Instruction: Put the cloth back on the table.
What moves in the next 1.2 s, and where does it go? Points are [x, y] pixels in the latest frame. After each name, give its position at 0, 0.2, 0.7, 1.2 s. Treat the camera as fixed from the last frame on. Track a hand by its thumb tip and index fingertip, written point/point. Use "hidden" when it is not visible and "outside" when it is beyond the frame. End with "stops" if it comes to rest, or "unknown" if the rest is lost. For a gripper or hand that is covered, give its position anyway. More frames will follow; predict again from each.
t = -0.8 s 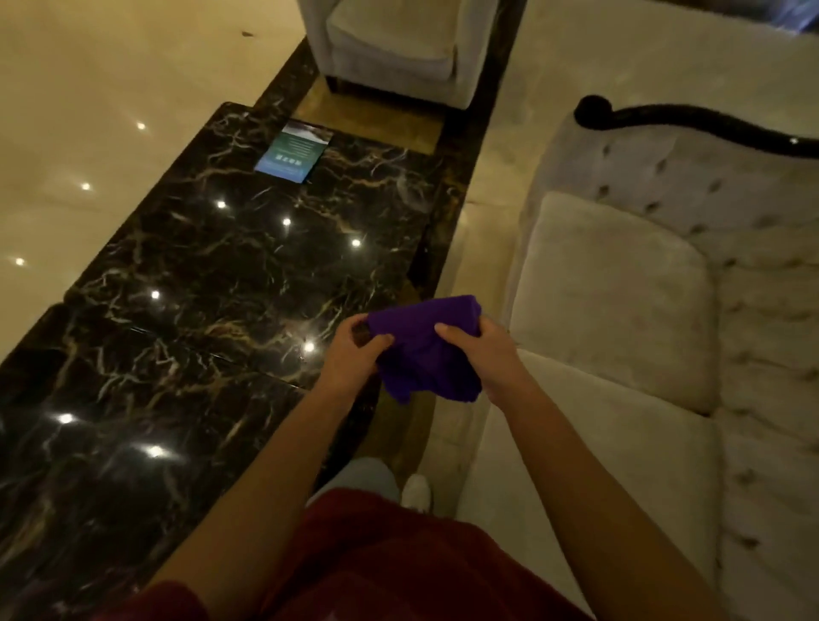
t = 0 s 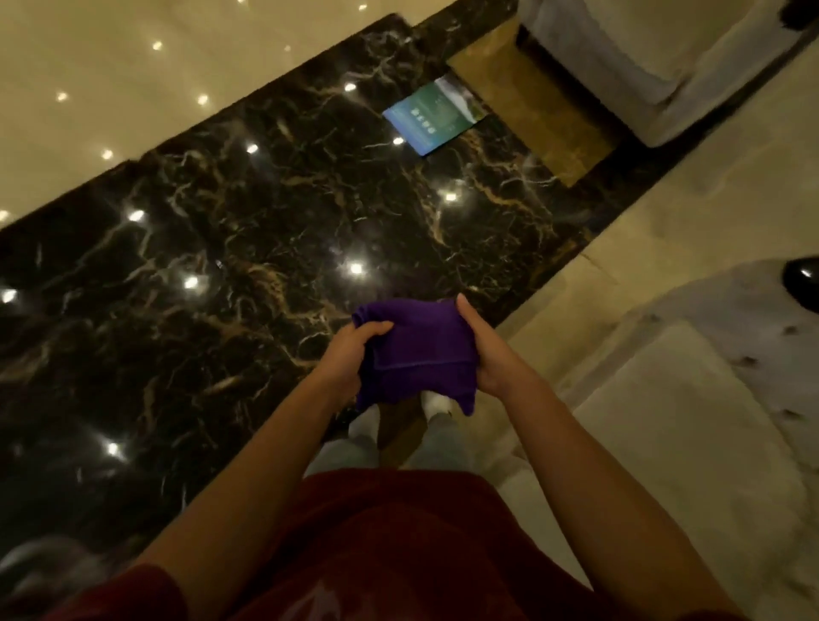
purple cloth: [417, 352] [393, 356] [355, 376] [334, 391]
left hand: [393, 327]/[396, 315] [362, 344]/[366, 335] [324, 384]/[321, 386] [302, 398]/[296, 401]
right hand: [444, 304]/[422, 321] [403, 342]/[401, 331] [357, 367]/[367, 351] [335, 376]/[349, 362]

